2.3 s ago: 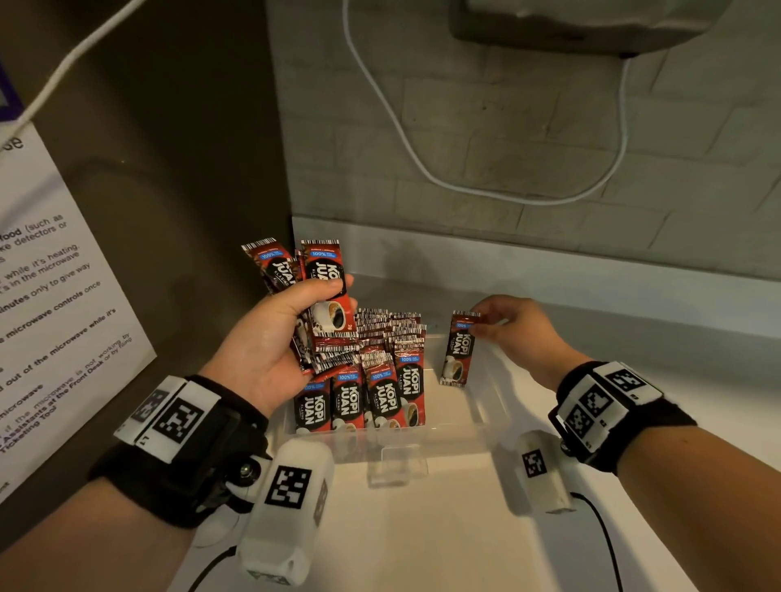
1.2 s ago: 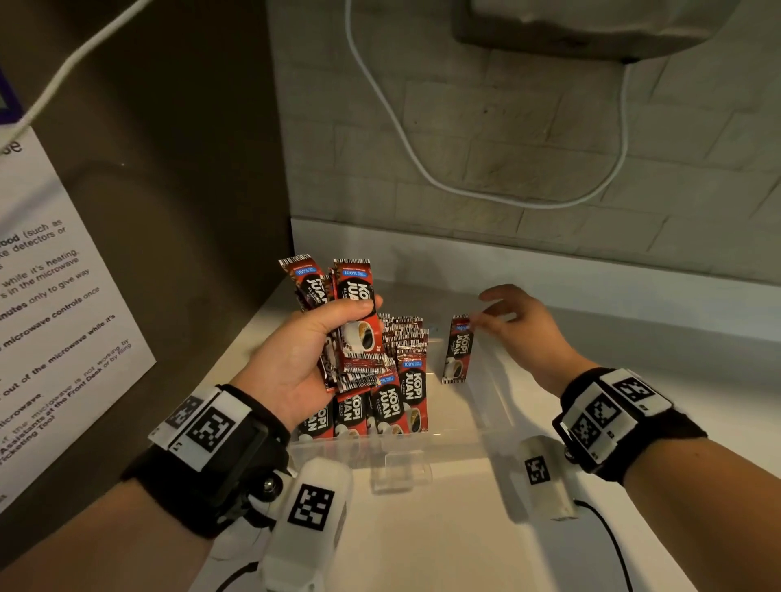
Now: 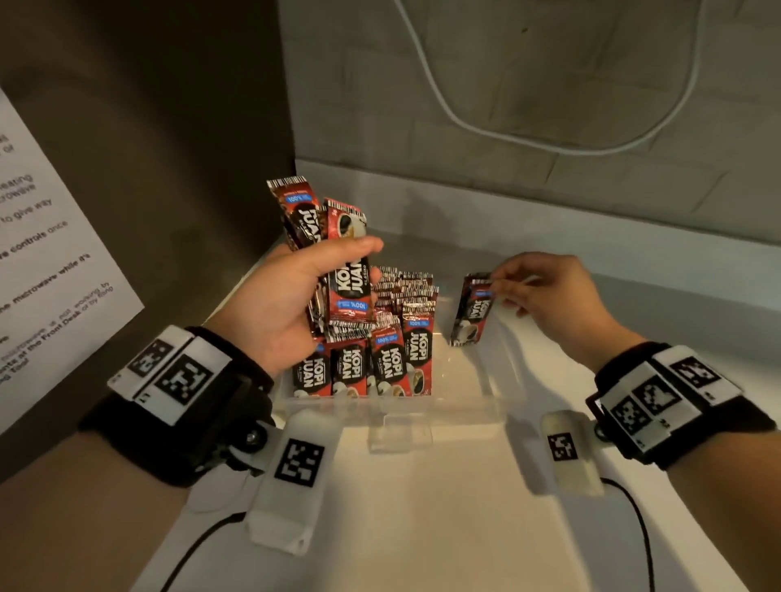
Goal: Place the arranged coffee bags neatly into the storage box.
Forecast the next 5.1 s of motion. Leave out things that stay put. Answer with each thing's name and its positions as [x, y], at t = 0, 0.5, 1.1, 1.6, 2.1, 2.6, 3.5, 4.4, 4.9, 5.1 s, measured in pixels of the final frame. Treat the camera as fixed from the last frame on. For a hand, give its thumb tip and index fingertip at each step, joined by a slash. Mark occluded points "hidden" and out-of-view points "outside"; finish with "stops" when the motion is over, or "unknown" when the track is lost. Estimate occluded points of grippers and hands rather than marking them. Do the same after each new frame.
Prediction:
bunch of red coffee sachets: [325, 259] [320, 260] [358, 285] [371, 294] [365, 295] [318, 254] [327, 261] [349, 273] [374, 275] [364, 268]
red Kopi Juan coffee sachet: [473, 310] [466, 316] [465, 365] [465, 365] [464, 378] [474, 369] [465, 317] [469, 314] [456, 324] [456, 324]
red Kopi Juan coffee sachet: [348, 269] [342, 271] [378, 295] [393, 307] [386, 307] [338, 264] [346, 269] [368, 282] [421, 277] [414, 263]
left hand: [380, 245]/[379, 240] [373, 247]/[373, 247] [395, 267]/[402, 260] [411, 277]/[419, 269] [406, 280]/[414, 273] [352, 231]/[364, 232] [362, 239]/[374, 238] [383, 254]/[393, 252] [422, 255]/[428, 245] [411, 256]/[412, 239]
right hand: [492, 285]/[493, 282] [483, 283]/[482, 276] [505, 257]/[516, 246] [475, 364]/[438, 331] [474, 381]/[435, 354] [483, 361]/[470, 355] [482, 293]/[459, 285] [473, 303]/[457, 266] [404, 273]/[413, 199] [398, 285]/[406, 257]

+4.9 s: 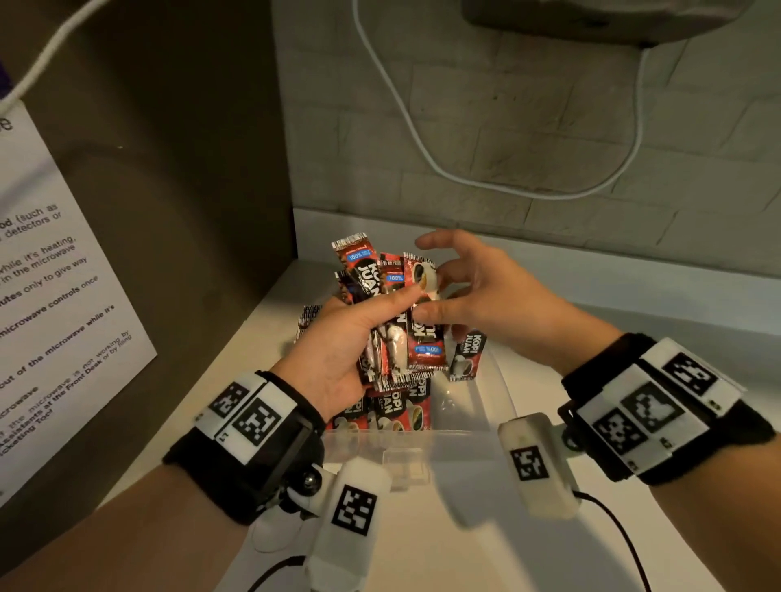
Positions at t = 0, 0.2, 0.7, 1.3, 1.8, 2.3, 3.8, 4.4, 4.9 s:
bunch of red coffee sachets: [381, 315] [371, 308] [385, 319] [346, 313] [353, 301] [358, 304] [355, 309] [357, 311] [360, 314]
red Kopi Juan coffee sachet: [423, 315] [417, 303] [454, 284] [484, 320] [470, 351] [470, 353] hidden hidden hidden
red Kopi Juan coffee sachet: hidden hidden hidden [368, 322] [376, 307] [380, 309] [475, 359] stops
left hand: [425, 296]/[428, 286] [414, 297]/[413, 281] [431, 336]/[428, 305] [393, 297]/[390, 283] [395, 284]/[397, 276] [397, 287]/[398, 278] [382, 278]/[385, 280] [383, 284]/[386, 284] [385, 285]/[388, 285]
right hand: [409, 312]/[413, 246] [404, 324]/[409, 298] [461, 282]/[477, 251] [498, 297]/[502, 293] [481, 324]/[474, 323] [484, 325]/[480, 318] [485, 321]/[493, 320] [483, 336]/[485, 332] [484, 337]/[484, 323]

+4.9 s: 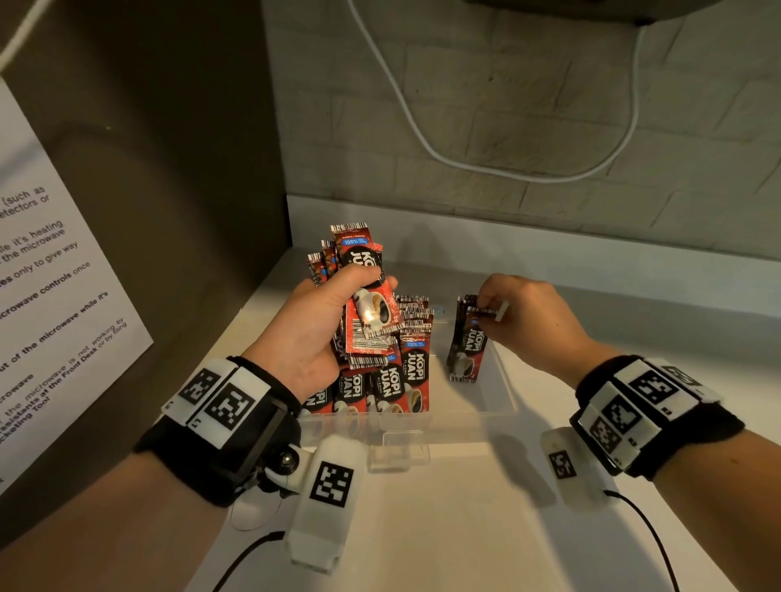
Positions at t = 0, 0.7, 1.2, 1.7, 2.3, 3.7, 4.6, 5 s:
bunch of red coffee sachets: [358, 298] [367, 298] [386, 328] [331, 282] [334, 288] [388, 333] [352, 312] [358, 312]
red Kopi Juan coffee sachet: [470, 344] [467, 364] [467, 365] hidden hidden hidden hidden hidden
red Kopi Juan coffee sachet: [369, 281] [377, 283] [421, 308] [473, 360] [470, 350] [472, 354] hidden hidden
red Kopi Juan coffee sachet: hidden hidden hidden [342, 273] [346, 280] [442, 282] [477, 355] [472, 358]
red Kopi Juan coffee sachet: hidden hidden hidden hidden hidden [394, 343] [364, 318] [366, 317]
left hand: [382, 268]/[385, 269] [393, 272]/[398, 272] [433, 304]/[426, 290] [354, 238]/[360, 247] [361, 254]/[366, 257] [424, 303]/[436, 301] [396, 284]/[388, 281] [383, 280]/[385, 281]
right hand: [481, 320]/[481, 306] [459, 383]/[457, 281] [420, 300]/[420, 247] [483, 333]/[489, 314] [487, 327]/[488, 315] [458, 236]/[467, 234] [489, 329]/[488, 323] [485, 332]/[487, 320]

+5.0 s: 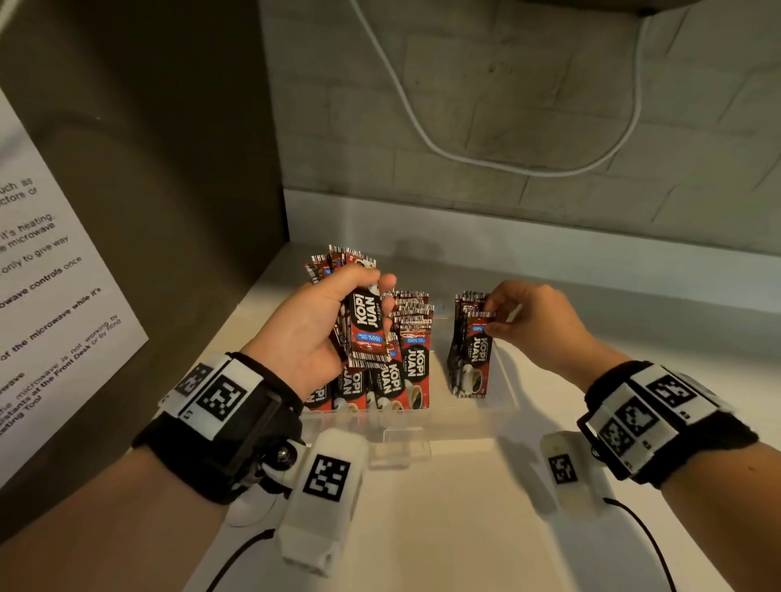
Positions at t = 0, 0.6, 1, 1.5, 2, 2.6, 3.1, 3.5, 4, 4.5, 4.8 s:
bunch of red coffee sachets: [358, 308] [366, 313] [388, 314] [335, 283] [298, 252] [355, 281] [403, 307] [408, 314] [372, 295] [386, 308] [401, 322]
red Kopi Juan coffee sachet: [473, 354] [476, 372] [476, 372] [476, 372] hidden hidden hidden hidden hidden hidden hidden
red Kopi Juan coffee sachet: [366, 312] [377, 318] [420, 303] [474, 265] [485, 369] [481, 368] [479, 377] [479, 377] hidden hidden hidden
red Kopi Juan coffee sachet: hidden hidden hidden [343, 286] [306, 245] [363, 285] [422, 303] [452, 296] [493, 334] [481, 367] [481, 373]
red Kopi Juan coffee sachet: hidden hidden hidden hidden hidden hidden hidden hidden [378, 283] [402, 294] [442, 314]
left hand: [384, 275]/[385, 276] [384, 287]/[393, 282] [427, 279]/[429, 269] [360, 242]/[357, 247] [292, 208]/[320, 218] [370, 243]/[372, 253] [432, 266]/[442, 275] [429, 314]/[444, 303] [388, 288]/[398, 275] [410, 310]/[415, 297] [441, 332]/[444, 308]
right hand: [486, 328]/[487, 315] [483, 306]/[491, 291] [407, 331]/[422, 309] [495, 277]/[495, 252] [488, 357]/[491, 342] [482, 349]/[483, 323] [409, 320]/[422, 281] [434, 304]/[442, 259] [506, 288]/[498, 289] [485, 346]/[479, 331] [456, 289]/[455, 263]

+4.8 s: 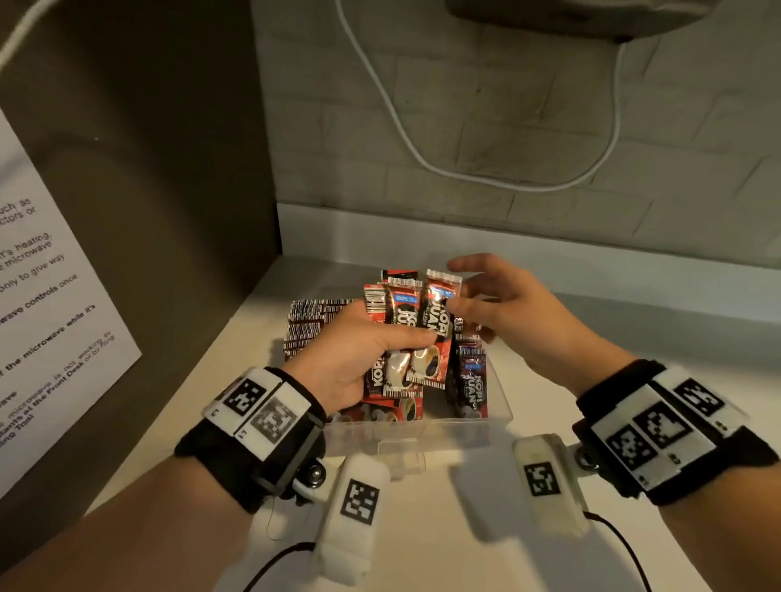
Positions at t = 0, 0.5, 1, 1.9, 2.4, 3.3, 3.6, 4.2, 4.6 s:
bunch of red coffee sachets: [394, 334] [369, 324] [372, 320] [384, 324] [372, 310] [378, 301] [367, 288] [378, 312] [383, 309]
red Kopi Juan coffee sachet: [434, 327] [485, 306] [477, 381] [480, 384] hidden hidden hidden hidden hidden
red Kopi Juan coffee sachet: [402, 338] [382, 322] [394, 323] [475, 310] [483, 377] [482, 388] stops
pair of red coffee sachets: hidden hidden hidden hidden [381, 315] [410, 326] [412, 322] [473, 253] [423, 307]
left hand: [434, 344]/[436, 320] [396, 303]/[399, 298] [412, 306]/[406, 290] [389, 290]/[406, 296] [400, 279]/[388, 267] [406, 295]/[412, 277] [414, 287]/[406, 266] [384, 277]/[394, 276] [422, 300]/[423, 275]
right hand: [447, 302]/[446, 276] [511, 268]/[509, 267] [478, 358]/[476, 354] [495, 272]/[499, 264] [485, 336]/[488, 336] [416, 326]/[416, 312] [412, 327]/[408, 314] [458, 281]/[474, 262] [438, 315]/[423, 299]

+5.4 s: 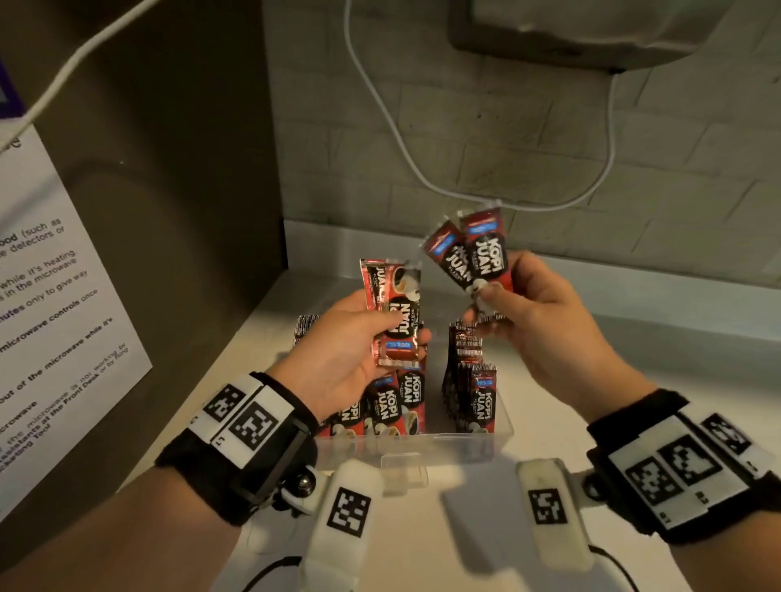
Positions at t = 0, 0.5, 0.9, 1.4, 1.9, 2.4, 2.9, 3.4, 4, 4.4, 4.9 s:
bunch of red coffee sachets: [395, 312] [403, 322] [411, 331] [390, 290] [421, 300] [460, 324] [499, 343] [481, 395] [487, 390] [483, 391] [489, 388]
pair of red coffee sachets: [476, 259] [430, 354] [436, 345] [473, 267] [427, 294] [467, 312] [510, 338] [482, 385] [487, 380] [483, 382] [489, 379]
left hand: [406, 316]/[419, 294] [423, 337]/[432, 325] [437, 337]/[444, 325] [391, 292]/[397, 283] [427, 309]/[429, 290] [459, 322]/[467, 299] [476, 335]/[483, 349] [461, 303]/[510, 356] [478, 304]/[506, 353] [472, 302]/[500, 346] [478, 305]/[508, 352]
right hand: [476, 292]/[482, 277] [452, 350]/[467, 326] [455, 340]/[456, 305] [487, 286]/[507, 271] [444, 309]/[452, 302] [456, 309]/[450, 244] [497, 341]/[494, 292] [484, 399]/[465, 361] [468, 428]/[462, 382] [470, 429]/[463, 368] [464, 426]/[460, 351]

